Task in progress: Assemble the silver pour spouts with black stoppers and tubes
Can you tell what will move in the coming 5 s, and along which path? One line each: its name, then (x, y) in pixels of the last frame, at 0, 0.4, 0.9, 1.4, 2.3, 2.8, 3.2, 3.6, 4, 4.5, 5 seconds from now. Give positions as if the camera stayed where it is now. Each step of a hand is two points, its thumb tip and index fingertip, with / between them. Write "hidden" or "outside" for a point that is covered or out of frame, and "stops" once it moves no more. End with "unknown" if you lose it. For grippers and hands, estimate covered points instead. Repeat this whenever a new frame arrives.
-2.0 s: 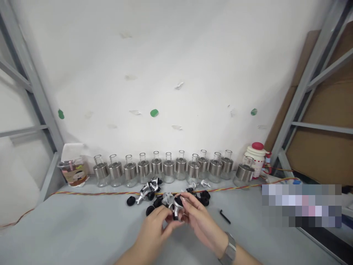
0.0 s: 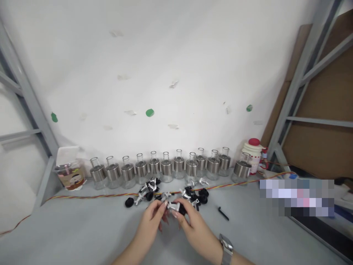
silver pour spout with black stopper: (177, 208) (177, 208) (185, 193) hidden hidden hidden hidden hidden hidden hidden hidden
silver pour spout with black stopper: hidden hidden hidden (176, 216) (183, 204) (181, 203) (176, 206) stops
left hand: (168, 203)/(168, 212) (170, 205)/(165, 216) (158, 199)/(160, 193) (168, 210)/(169, 217) (151, 194)/(152, 194) (143, 193)/(151, 184) (145, 194)/(149, 189) (149, 193)/(150, 190) (151, 195)/(151, 191) (152, 196)/(153, 193) (152, 196)/(154, 192)
right hand: (177, 212)/(173, 202) (177, 212)/(174, 202) (185, 196)/(184, 186) (176, 226)/(171, 207) (181, 209)/(181, 198) (184, 207)/(180, 189) (182, 211)/(176, 197) (182, 210)/(175, 201) stops

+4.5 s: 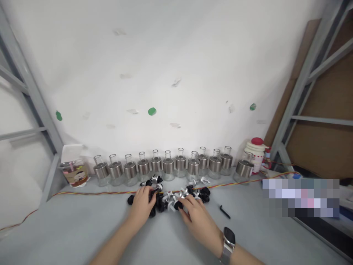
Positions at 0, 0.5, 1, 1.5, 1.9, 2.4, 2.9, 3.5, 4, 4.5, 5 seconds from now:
silver pour spout with black stopper: (177, 205) (178, 204) (178, 203) (178, 209) (178, 213) (176, 210) (183, 195) hidden hidden hidden hidden
silver pour spout with black stopper: hidden hidden hidden hidden hidden hidden hidden (177, 215) (176, 219) (178, 215) (176, 207)
left hand: (153, 194)/(155, 191) (154, 194)/(156, 190) (152, 187)/(152, 188) (169, 204)/(167, 211) (171, 207)/(165, 216) (169, 203)/(165, 213) (159, 195)/(160, 193) (171, 209)/(174, 212) (170, 211)/(169, 218) (151, 190)/(154, 196) (172, 211)/(172, 198)
right hand: (183, 209)/(176, 200) (183, 207)/(177, 198) (183, 204)/(177, 195) (176, 221)/(172, 194) (178, 219)/(172, 206) (178, 216)/(172, 207) (185, 202)/(181, 189) (180, 219)/(170, 203) (175, 226)/(173, 216) (174, 222)/(172, 209) (178, 199)/(174, 199)

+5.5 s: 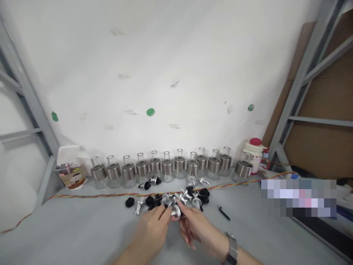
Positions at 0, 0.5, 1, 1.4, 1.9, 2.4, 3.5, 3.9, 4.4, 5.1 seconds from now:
silver pour spout with black stopper: (176, 211) (177, 215) (175, 211) (173, 217) (190, 189) hidden hidden hidden hidden hidden
silver pour spout with black stopper: (145, 185) (145, 185) (145, 185) (145, 185) hidden hidden (155, 191) (168, 203) (174, 210) (173, 208)
left hand: (164, 217)/(172, 217) (168, 219)/(173, 220) (173, 208)/(171, 220) (170, 202)/(164, 223) (148, 189)/(149, 188) (146, 188)/(147, 185) (156, 194)/(156, 186) (167, 209)/(170, 198) (171, 217)/(173, 199) (167, 201)/(166, 209)
right hand: (179, 198)/(181, 225) (177, 204)/(186, 224) (177, 200)/(182, 219) (176, 218)/(177, 225) (193, 185)/(194, 199) (188, 193)/(190, 182) (184, 201)/(182, 193) (178, 207)/(173, 201) (174, 216)/(175, 217) (177, 208)/(178, 217)

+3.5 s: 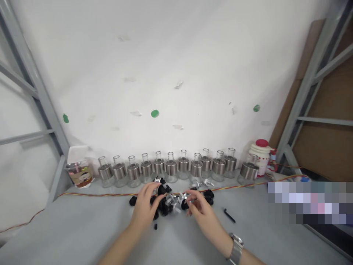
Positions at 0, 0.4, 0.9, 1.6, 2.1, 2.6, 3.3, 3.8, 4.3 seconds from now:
silver pour spout with black stopper: (160, 191) (173, 203) (178, 210) (177, 208) (178, 208) (178, 207) (200, 186) hidden hidden
silver pour spout with black stopper: hidden hidden hidden hidden hidden hidden hidden (182, 201) (177, 217)
left hand: (160, 194)/(160, 186) (172, 209)/(174, 198) (176, 217)/(177, 199) (172, 201)/(171, 209) (169, 197)/(169, 208) (173, 200)/(170, 210) (160, 189)/(159, 203) (163, 197)/(166, 186) (171, 208)/(173, 213)
right hand: (188, 201)/(186, 194) (182, 207)/(178, 201) (179, 216)/(179, 217) (182, 208)/(182, 217) (181, 212)/(184, 221) (182, 202)/(185, 216) (204, 184)/(205, 198) (183, 206)/(184, 207) (179, 224)/(181, 225)

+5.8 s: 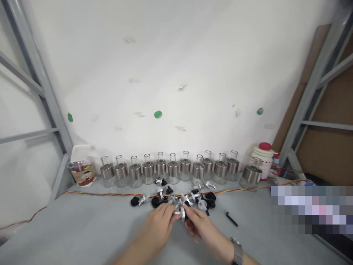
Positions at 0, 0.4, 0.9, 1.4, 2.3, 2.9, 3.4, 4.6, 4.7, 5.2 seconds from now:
silver pour spout with black stopper: (181, 213) (182, 210) (179, 211) (196, 195) hidden hidden hidden hidden hidden hidden
silver pour spout with black stopper: (161, 182) (161, 182) (161, 182) (161, 182) (161, 182) (165, 177) (177, 208) (182, 209) (184, 209) (200, 196)
left hand: (176, 215)/(177, 216) (177, 205)/(177, 217) (176, 198)/(175, 215) (159, 194)/(160, 195) (157, 192)/(158, 188) (166, 199)/(165, 198) (176, 212)/(178, 210) (180, 208)/(175, 218) (180, 208)/(176, 218) (177, 209)/(175, 218)
right hand: (184, 205)/(182, 218) (185, 203)/(184, 217) (185, 211)/(182, 216) (199, 190)/(201, 207) (171, 195)/(167, 189) (167, 179)/(166, 176) (185, 213)/(175, 199) (186, 214)/(181, 201) (186, 213)/(182, 202) (195, 198)/(196, 192)

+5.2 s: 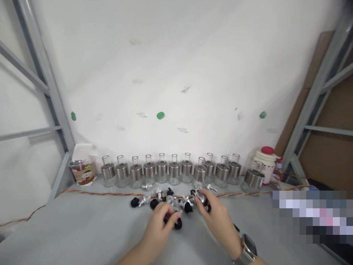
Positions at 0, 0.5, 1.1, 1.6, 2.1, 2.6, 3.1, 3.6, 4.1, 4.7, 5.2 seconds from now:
silver pour spout with black stopper: (188, 205) (187, 206) (187, 215) (185, 225) (185, 224) (184, 223) (184, 215) (189, 203) hidden hidden hidden
left hand: (178, 211)/(176, 220) (180, 218)/(180, 200) (187, 233)/(182, 217) (193, 241)/(181, 236) (192, 241)/(183, 237) (190, 240)/(183, 237) (185, 223)/(177, 236) (168, 200)/(163, 201) (183, 224)/(184, 226) (179, 219)/(179, 224) (180, 209)/(174, 231)
right hand: (196, 200)/(197, 194) (193, 211)/(184, 203) (191, 221)/(183, 209) (190, 223)/(176, 213) (190, 224)/(177, 211) (191, 226)/(177, 209) (191, 218)/(182, 205) (190, 203)/(186, 198) (188, 204)/(183, 218) (188, 206)/(189, 224) (189, 221)/(185, 225)

